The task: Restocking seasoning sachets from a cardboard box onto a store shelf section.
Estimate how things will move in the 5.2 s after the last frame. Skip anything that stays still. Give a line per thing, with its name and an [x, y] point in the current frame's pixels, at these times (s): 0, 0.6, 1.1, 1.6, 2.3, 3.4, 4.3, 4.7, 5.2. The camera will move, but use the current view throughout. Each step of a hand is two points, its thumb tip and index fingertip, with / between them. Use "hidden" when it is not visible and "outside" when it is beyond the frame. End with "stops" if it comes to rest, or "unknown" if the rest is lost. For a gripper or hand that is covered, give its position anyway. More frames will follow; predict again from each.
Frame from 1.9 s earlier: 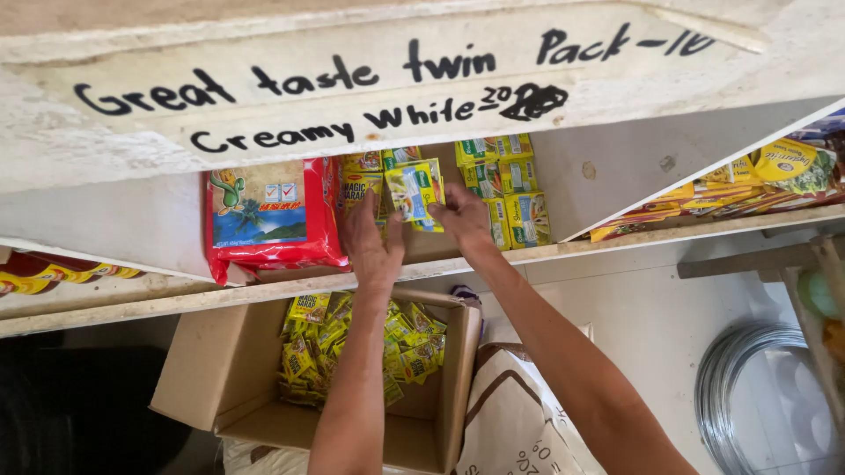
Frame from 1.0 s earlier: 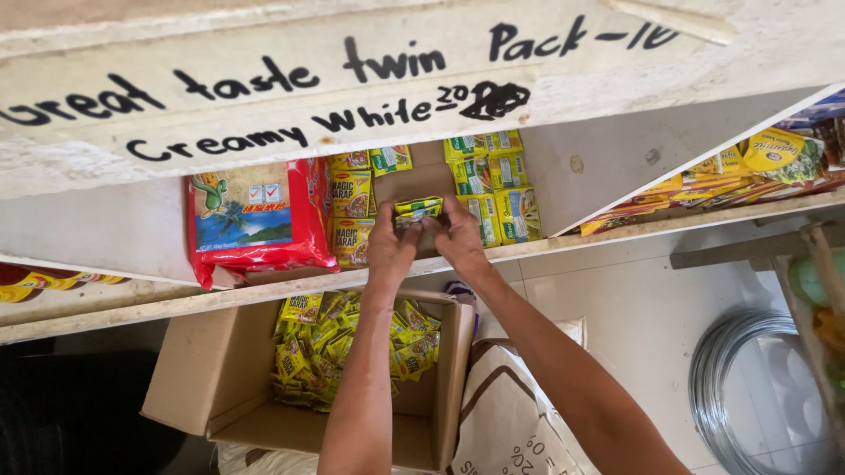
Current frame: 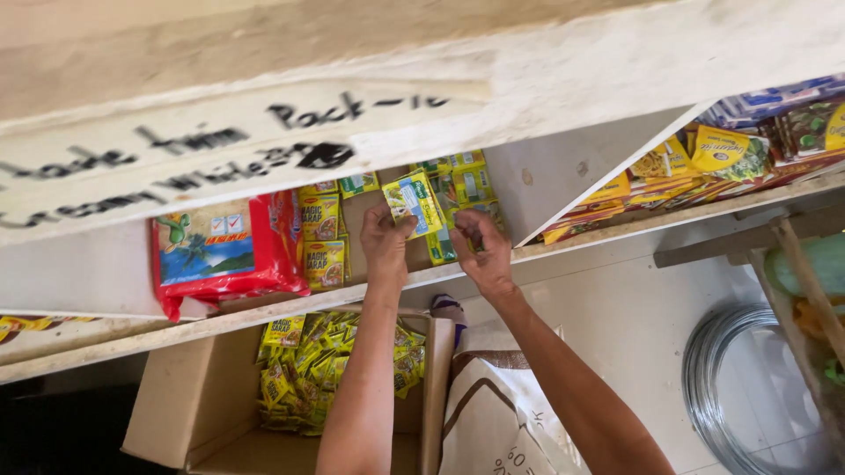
left hand: [413, 219]/[394, 207] [439, 169]/[428, 155] [423, 185]/[431, 175] [402, 186]/[415, 169] [337, 199]/[356, 176] [333, 192]/[353, 171] [334, 172]/[353, 149] [348, 174]/[364, 153] [387, 178]/[396, 161]
right hand: [453, 233]/[461, 215] [447, 249]/[449, 227] [435, 261]/[448, 231] [446, 253]/[451, 233] [443, 241]/[450, 229] [445, 238]/[453, 226] [446, 235]/[452, 225] [444, 236]/[450, 226] [445, 242]/[447, 230]

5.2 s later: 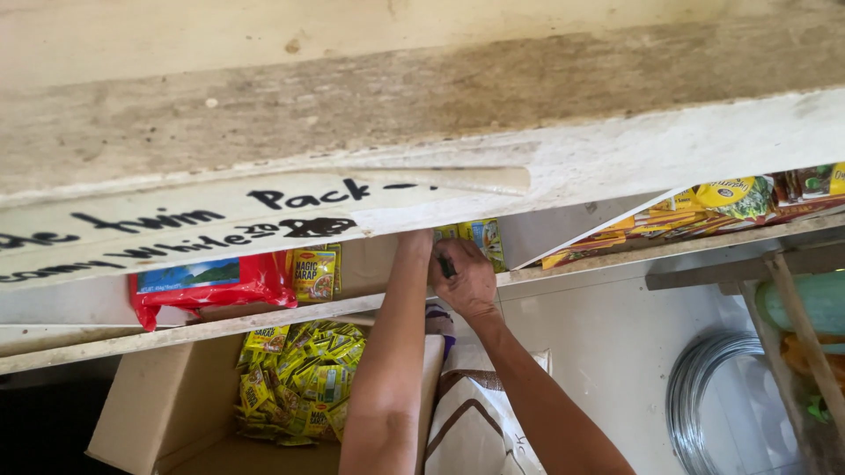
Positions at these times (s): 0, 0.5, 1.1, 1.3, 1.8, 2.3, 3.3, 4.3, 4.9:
left hand: [383, 187]/[393, 171] [398, 177]/[401, 161] [382, 239]/[374, 217] [394, 249]/[383, 226] [472, 187]/[451, 163] [394, 287]/[364, 259] [371, 302]/[344, 283] [387, 381]/[367, 355] [280, 417]/[291, 400]
right hand: [437, 259]/[439, 248] [436, 259]/[438, 247] [438, 261]/[441, 251] [439, 258]/[442, 248] [437, 258]/[441, 248] [440, 257]/[445, 250] [332, 229]/[346, 226] [365, 252]/[366, 249] [369, 351]/[371, 333]

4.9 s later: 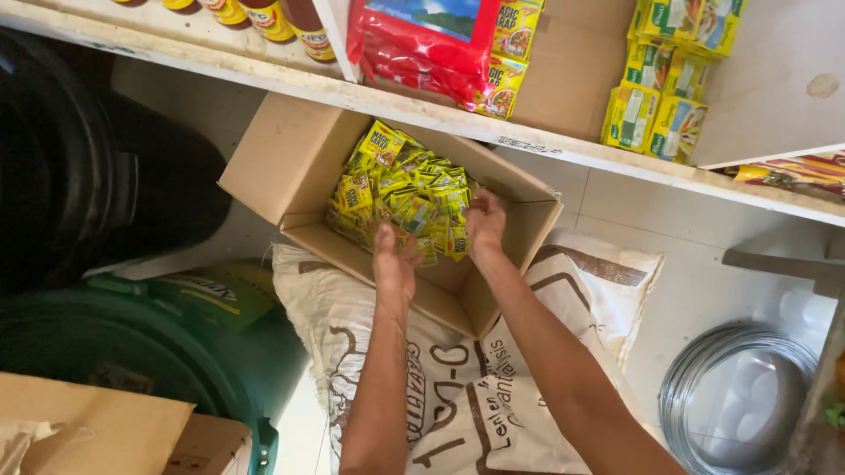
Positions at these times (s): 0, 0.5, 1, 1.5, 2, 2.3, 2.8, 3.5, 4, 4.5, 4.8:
yellow-green Knorr sachet: [416, 215] [416, 215] [416, 215] [421, 209] [434, 216] [437, 221] [536, 176] [661, 72] [653, 71] stops
left hand: [384, 228]/[386, 221] [380, 227]/[389, 218] [378, 227]/[385, 224] [382, 229]/[388, 227] [392, 229]/[394, 226] [423, 231]/[415, 225] [439, 227]/[436, 217] [473, 255]/[468, 244] [474, 257]/[471, 245] [479, 255]/[474, 245] [481, 256]/[475, 245]
right hand: [468, 208]/[475, 191] [459, 190]/[475, 184] [466, 209]/[476, 202] [430, 229]/[434, 194] [447, 221]/[458, 206] [447, 224]/[462, 196] [547, 195]/[561, 170] [670, 96]/[680, 89] stops

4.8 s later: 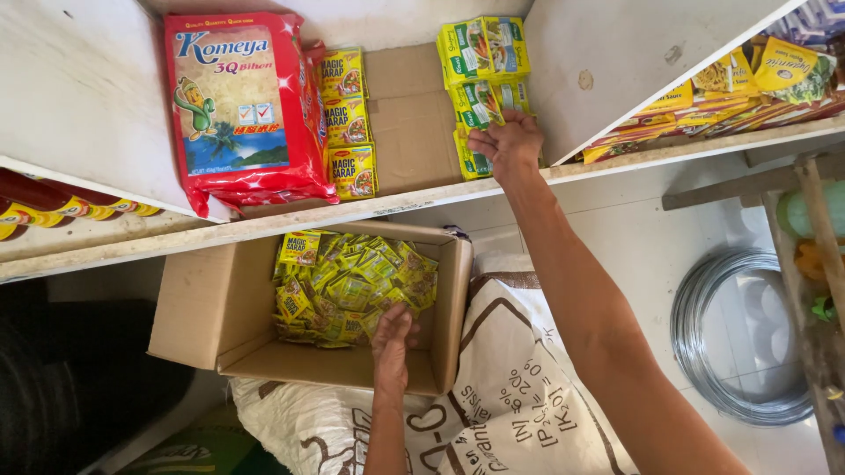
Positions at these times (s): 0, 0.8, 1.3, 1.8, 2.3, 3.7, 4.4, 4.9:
yellow Magic Sarap sachet: hidden hidden hidden hidden [347, 326] [341, 314] [361, 318] [371, 238]
left hand: [408, 317]/[404, 307] [409, 317]/[404, 307] [406, 314]/[401, 302] [385, 325]/[374, 316] [365, 335]/[328, 335] [340, 324]/[336, 324] [350, 321]/[338, 316] [361, 264]/[334, 244]
right hand: [493, 123]/[502, 111] [484, 130]/[485, 117] [458, 162]/[460, 153] [374, 289]/[365, 267] [381, 297]/[380, 276] [350, 317]/[344, 304] [364, 315]/[363, 306] [392, 249]/[398, 227]

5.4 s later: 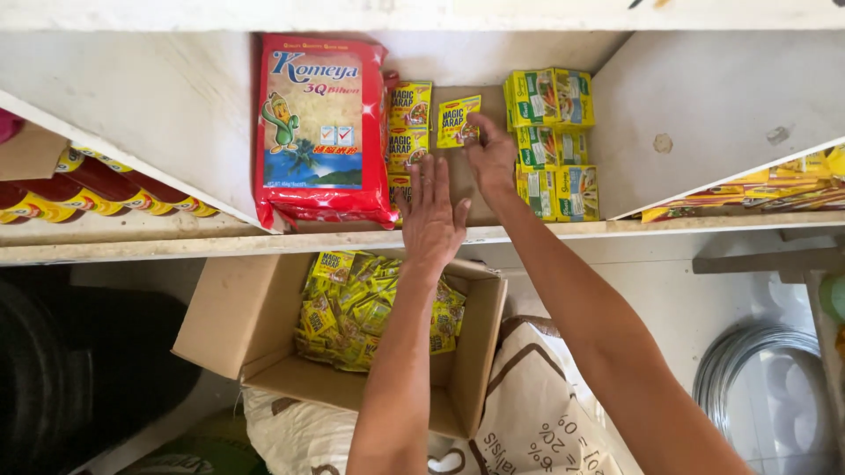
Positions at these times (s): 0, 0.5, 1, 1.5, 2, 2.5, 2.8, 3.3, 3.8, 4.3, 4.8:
yellow Magic Sarap sachet: [458, 121] [450, 118] [448, 108] stops
yellow Magic Sarap sachet: hidden hidden hidden hidden hidden hidden hidden [402, 298] [379, 312] [390, 320] [397, 314]
left hand: [466, 201]/[438, 158] [471, 211]/[437, 161] [473, 210]/[437, 161] [468, 219]/[445, 166] [362, 308]/[355, 294] [348, 309]/[357, 300] [347, 311]/[359, 302] [346, 314]/[357, 308] [366, 312]/[369, 301] [385, 318]/[383, 311] [392, 320]/[381, 301]
right hand: [467, 137]/[468, 116] [450, 139]/[453, 110] [452, 128]/[440, 116] [451, 141]/[452, 119] [413, 286]/[412, 272] [407, 295]/[406, 267] [408, 295]/[413, 279] [415, 295]/[410, 288] [412, 321]/[399, 311] [399, 318]/[399, 314] [410, 331]/[406, 311]

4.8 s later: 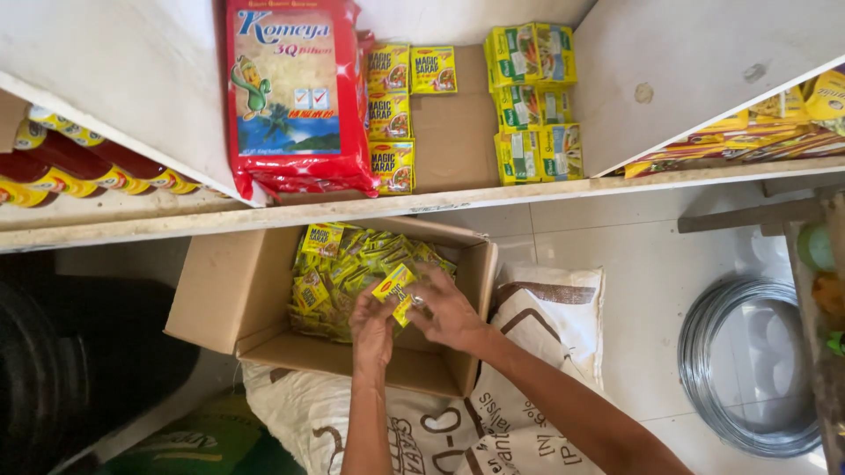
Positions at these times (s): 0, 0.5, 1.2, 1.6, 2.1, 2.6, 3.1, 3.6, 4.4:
yellow Magic Sarap sachet: [399, 293] [438, 213] [469, 131] [475, 76] [473, 74] [476, 69] [473, 80] [473, 80] hidden
left hand: [394, 300]/[382, 281] [432, 230]/[413, 208] [461, 181]/[444, 155] [478, 207]/[467, 174] [478, 207]/[467, 177] [480, 207]/[468, 174] [465, 237]/[460, 211] [358, 301]/[349, 294] [343, 309]/[341, 305]
right hand: [413, 309]/[408, 289] [464, 239]/[448, 222] [489, 154]/[486, 145] [476, 100]/[475, 90] [473, 107]/[471, 88] [469, 110]/[452, 84] [468, 172]/[453, 149] [430, 266]/[414, 253] [409, 272]/[419, 246]

